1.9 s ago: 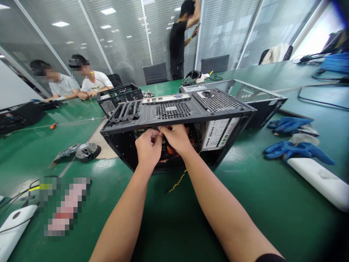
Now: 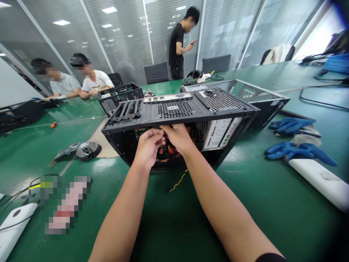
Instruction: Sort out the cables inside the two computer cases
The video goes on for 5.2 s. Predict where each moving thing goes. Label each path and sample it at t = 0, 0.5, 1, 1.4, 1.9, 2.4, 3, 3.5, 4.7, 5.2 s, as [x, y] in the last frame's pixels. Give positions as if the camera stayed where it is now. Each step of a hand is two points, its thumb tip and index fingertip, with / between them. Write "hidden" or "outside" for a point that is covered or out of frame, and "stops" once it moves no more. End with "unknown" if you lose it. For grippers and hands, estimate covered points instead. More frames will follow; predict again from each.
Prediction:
black computer case with red fan: [179, 128] [179, 128] [179, 128] [179, 128] [179, 128] [179, 128] [179, 128] [179, 128] [171, 134] [146, 126]
thin dark internal cable: [163, 132] [161, 131] [162, 130] [163, 131] [162, 130] [160, 129] [161, 130] [162, 146] hidden hidden
left hand: [164, 133]/[163, 135] [161, 131]/[161, 133] [160, 131]/[162, 133] [162, 131]/[161, 132] [162, 130]/[161, 132] [159, 130]/[159, 130] [161, 128]/[161, 130] [159, 147]/[156, 148] [136, 164]/[133, 152] [121, 156]/[118, 145]
right hand: [161, 124]/[162, 125] [160, 125]/[162, 128] [159, 122]/[159, 120] [159, 122]/[159, 121] [159, 121]/[158, 119] [158, 121]/[158, 119] [160, 120]/[157, 118] [175, 155]/[176, 159] [215, 161]/[214, 151] [192, 156]/[190, 146]

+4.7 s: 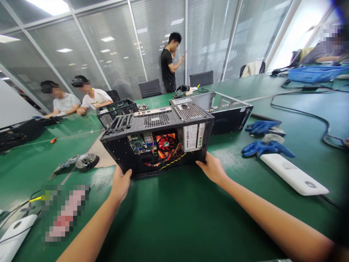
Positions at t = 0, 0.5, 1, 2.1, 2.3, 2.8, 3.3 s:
black computer case with red fan: [158, 140] [137, 134] [125, 130] [125, 122] stops
open computer case with silver interior: [219, 113] [219, 113] [219, 113] [219, 113] [219, 113] [215, 112] [212, 127]
left hand: [131, 168]/[128, 158] [117, 162]/[115, 153] [110, 154]/[108, 148] unknown
right hand: [199, 161]/[198, 153] [180, 158]/[178, 150] [163, 147]/[163, 138] [159, 145]/[160, 144] [178, 191]/[177, 185] [208, 193]/[208, 195] [242, 176]/[241, 168]

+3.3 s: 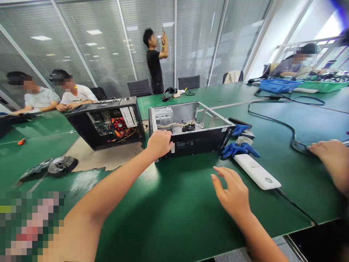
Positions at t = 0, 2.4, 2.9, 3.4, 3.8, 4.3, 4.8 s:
open computer case with silver interior: [189, 131] [163, 201] [162, 200] [160, 200] stops
beige twisted cable bundle: [173, 126] [165, 166] [164, 170] [162, 177] [163, 176] [161, 177] [161, 180]
black cooler fan with cable: [189, 127] [189, 127] [189, 127] [189, 127] [189, 127] [171, 173] [172, 169]
left hand: [172, 142]/[169, 138] [160, 169]/[154, 166] [162, 169]/[153, 167] [154, 170]/[151, 170] [162, 165]/[158, 167] [159, 167]/[159, 170] [160, 174]/[157, 173]
right hand: [215, 176]/[214, 168] [236, 235]/[262, 207] unknown

